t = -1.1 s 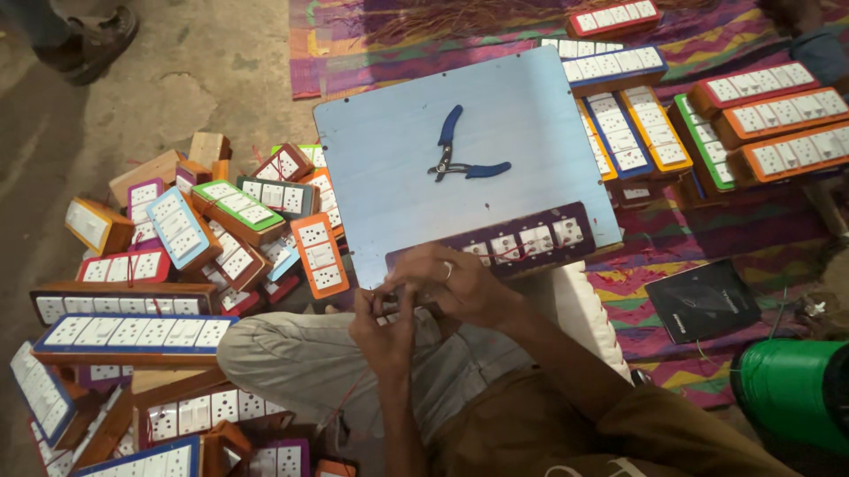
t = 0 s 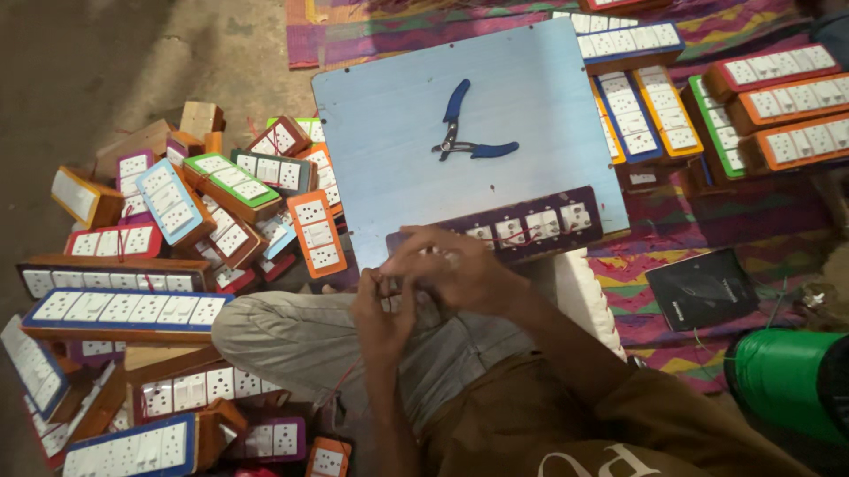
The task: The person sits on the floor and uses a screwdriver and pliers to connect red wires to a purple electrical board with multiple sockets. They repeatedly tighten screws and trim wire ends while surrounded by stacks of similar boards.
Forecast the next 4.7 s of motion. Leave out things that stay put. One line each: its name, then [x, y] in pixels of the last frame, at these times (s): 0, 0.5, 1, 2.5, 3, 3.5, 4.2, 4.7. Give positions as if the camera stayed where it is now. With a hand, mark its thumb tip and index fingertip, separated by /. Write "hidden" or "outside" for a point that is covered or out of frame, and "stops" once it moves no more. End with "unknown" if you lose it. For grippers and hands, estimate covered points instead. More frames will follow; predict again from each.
left hand: [415, 270]/[391, 278] [398, 264]/[385, 256] [410, 269]/[388, 262] [412, 271]/[390, 274] [411, 263]/[386, 279] [406, 271]/[396, 274] [397, 283]/[393, 262] [411, 274]/[392, 286]
right hand: [413, 267]/[393, 267] [429, 270]/[423, 258] [421, 271]/[425, 263] [405, 264]/[397, 250] [409, 265]/[402, 256] [413, 274]/[398, 263] [406, 273]/[383, 260] [421, 281]/[426, 257]

